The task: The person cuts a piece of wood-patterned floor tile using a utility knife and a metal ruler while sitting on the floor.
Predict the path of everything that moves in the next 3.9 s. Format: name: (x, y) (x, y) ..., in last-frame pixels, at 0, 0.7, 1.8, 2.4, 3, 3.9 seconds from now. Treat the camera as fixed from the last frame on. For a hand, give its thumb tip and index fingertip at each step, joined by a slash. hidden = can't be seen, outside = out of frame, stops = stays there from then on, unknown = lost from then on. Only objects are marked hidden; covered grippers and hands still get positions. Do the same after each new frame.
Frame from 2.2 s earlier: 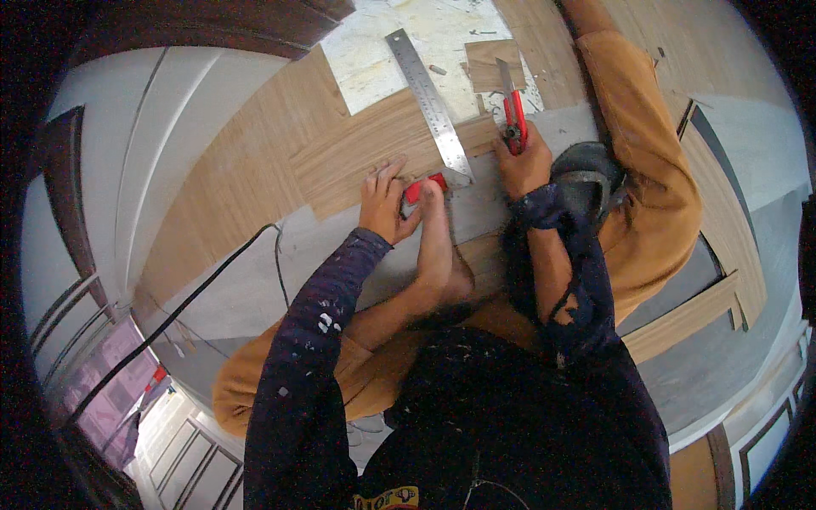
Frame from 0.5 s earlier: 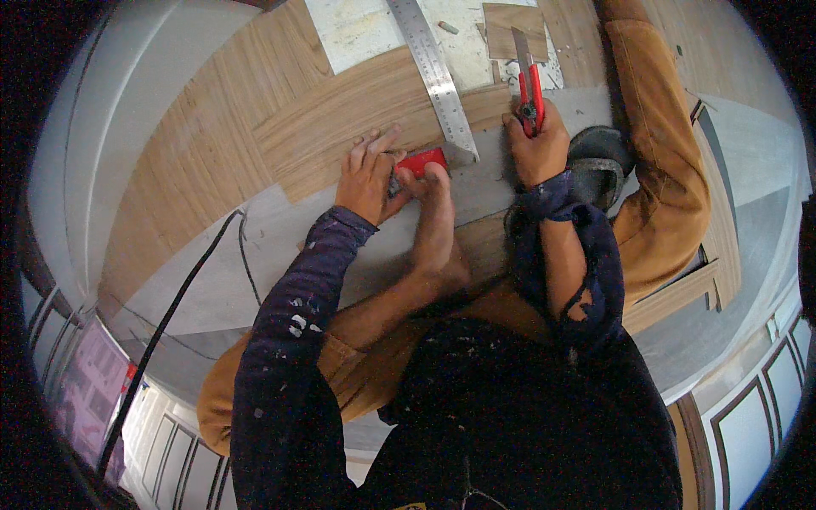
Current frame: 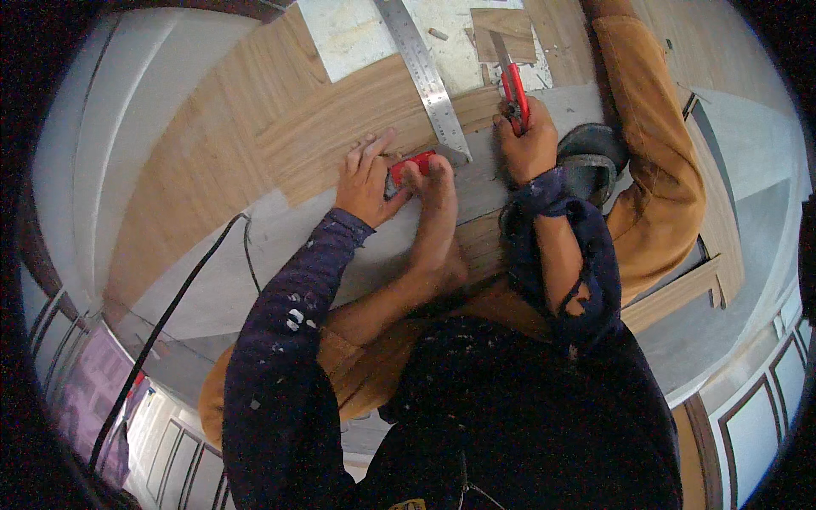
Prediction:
red utility knife: (513, 87) (481, 106) (481, 92) (476, 126) (459, 132) (459, 108)
left hand: (403, 182)/(393, 157) (441, 105)/(435, 70) (441, 108)/(435, 75) (441, 108)/(436, 76) (441, 107)/(437, 75) (441, 115)/(432, 77)
right hand: (501, 119)/(511, 105) (467, 139)/(483, 123) (459, 126)/(475, 109) (463, 167)/(477, 141) (454, 173)/(472, 143) (461, 142)/(465, 96)

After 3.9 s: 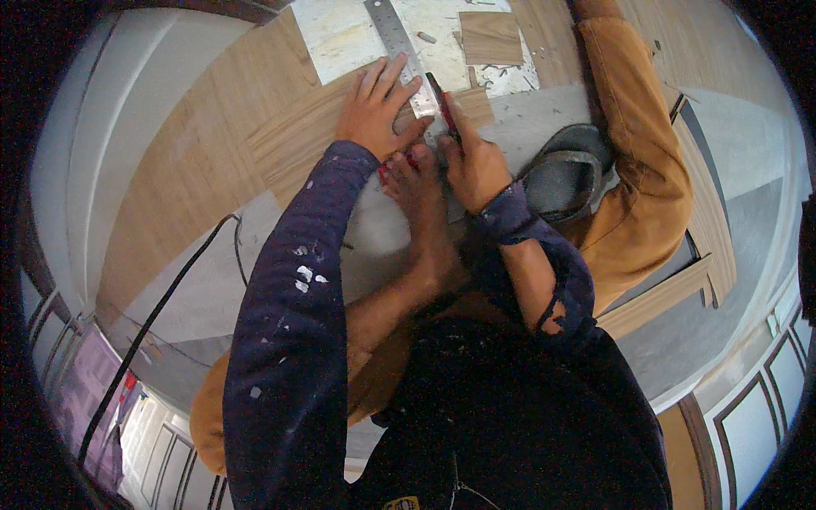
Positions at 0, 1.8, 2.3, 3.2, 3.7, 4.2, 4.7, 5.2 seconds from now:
metal square ruler with red handle: (413, 74) (419, 84) stops

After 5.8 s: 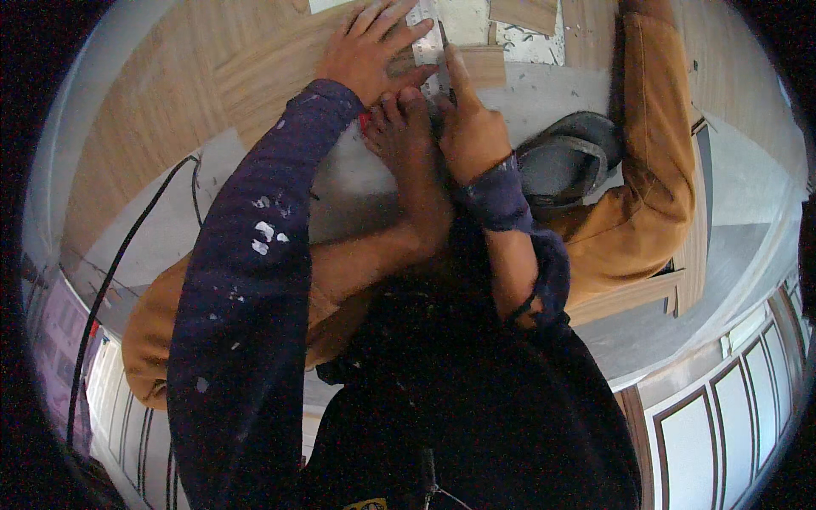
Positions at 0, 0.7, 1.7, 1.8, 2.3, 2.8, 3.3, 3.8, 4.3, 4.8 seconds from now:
red utility knife: (449, 60) (450, 62) (448, 63) (451, 66) (449, 59) (450, 68) (451, 62) (450, 67) (450, 79) (456, 75)
metal square ruler with red handle: (426, 33) (427, 33) (423, 34) (426, 35) (428, 31) (429, 33) (429, 29) (420, 17) stops
left hand: (422, 68)/(433, 21) (407, 60)/(424, 19) (421, 62)/(427, 15) (417, 63)/(425, 17) (421, 69)/(420, 21) (426, 61)/(432, 18) (417, 55)/(433, 18) (427, 37)/outside (423, 31)/outside (426, 33)/outside

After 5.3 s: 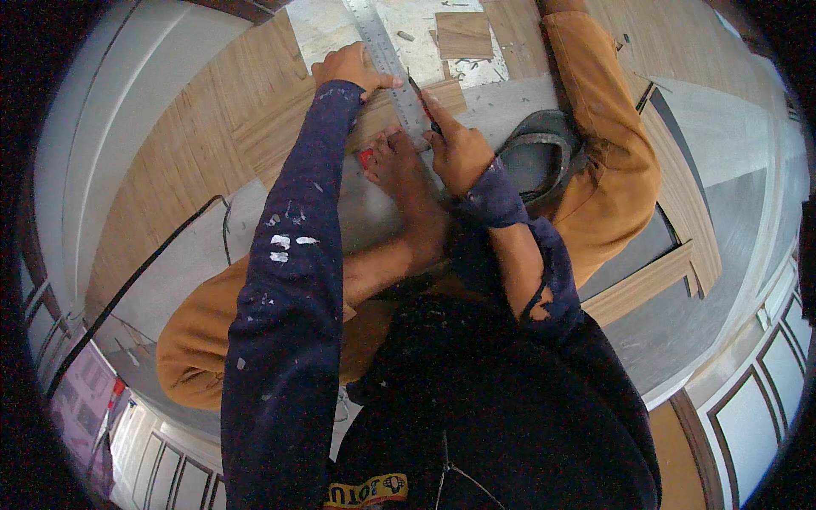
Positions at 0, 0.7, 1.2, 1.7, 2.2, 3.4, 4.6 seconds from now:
red utility knife: (425, 108) (428, 101) (429, 100) (430, 98) (528, 55) (450, 60) (457, 97)
metal square ruler with red handle: (390, 70) (395, 75) (380, 89) (390, 81) (395, 66) (391, 62) (225, 189)
left hand: (398, 85)/(358, 58) (405, 78)/(369, 54) (404, 77)/(367, 59) (409, 78)/(374, 50) (404, 82)/(371, 50) (361, 66)/(358, 65) (230, 186)/(225, 196)
right hand: (431, 138)/(427, 96) (426, 123)/(421, 84) (426, 117)/(418, 85) (429, 115)/(423, 81) (501, 81)/(509, 71) (426, 87)/(437, 75) (451, 128)/(466, 106)

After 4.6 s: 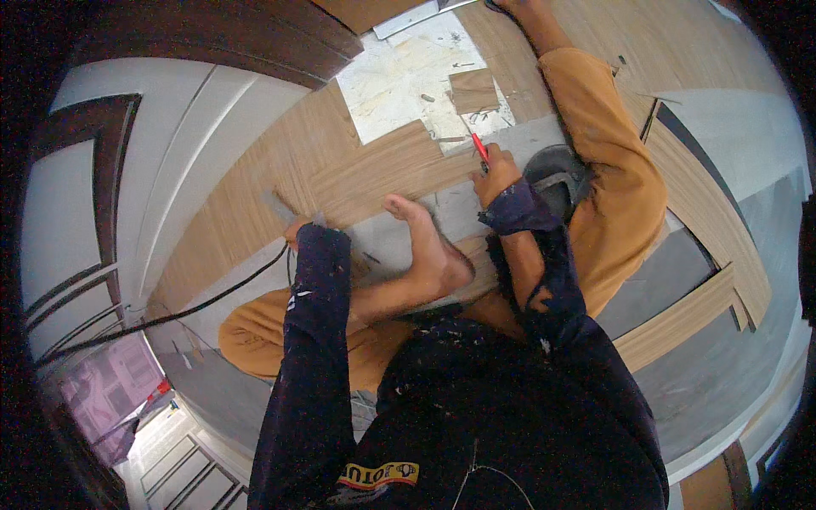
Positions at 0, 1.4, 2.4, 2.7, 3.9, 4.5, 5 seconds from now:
red utility knife: (479, 147) (431, 158) (442, 115) (454, 118) (459, 127) (449, 122) (446, 124)
metal square ruler with red handle: (296, 222) (307, 238) stops
notched wood-patterned floor plank: (377, 175) (372, 136) (390, 107) (402, 105) (385, 111) (391, 117) (380, 111)
left hand: (301, 221)/(296, 229) (386, 192)/(386, 180) (420, 156)/(421, 153) (421, 157)/(422, 152) (396, 180)/(374, 147) (397, 183)/(372, 149) (431, 167)/(376, 139)
right hand: (477, 175)/(487, 154) (414, 183)/(425, 163) (434, 135)/(441, 117) (444, 135)/(455, 120) (455, 155)/(461, 135) (446, 151)/(453, 122) (446, 152)/(445, 121)

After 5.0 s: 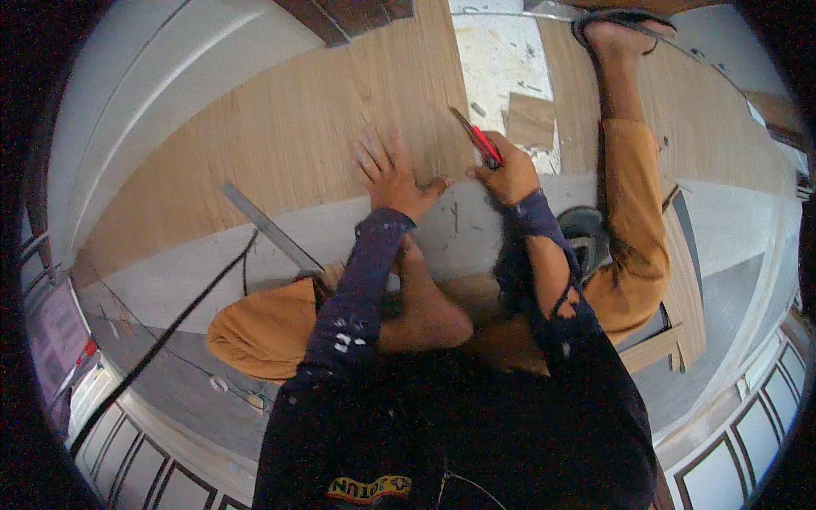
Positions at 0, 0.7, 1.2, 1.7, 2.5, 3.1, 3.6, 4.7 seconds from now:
red utility knife: (481, 140) (486, 152) (486, 157) (506, 142) (601, 168) (493, 158) (496, 211) (492, 172)
notched wood-patterned floor plank: (408, 99) (417, 97) (418, 93) (427, 105) (424, 134) (420, 188) (412, 221) (381, 200)
left hand: (447, 182)/(391, 131) (457, 188)/(408, 140) (457, 186)/(409, 144) (421, 168)/(389, 150) (350, 115)/(351, 106) (431, 166)/(415, 137) (454, 185)/(442, 161) (312, 259)/(279, 248)
right hand: (472, 172)/(480, 137) (479, 176)/(481, 136) (478, 176)/(479, 150) (477, 161)/(487, 154) (567, 171)/(592, 148) (479, 179)/(484, 170) (488, 227)/(493, 221) (472, 189)/(481, 169)

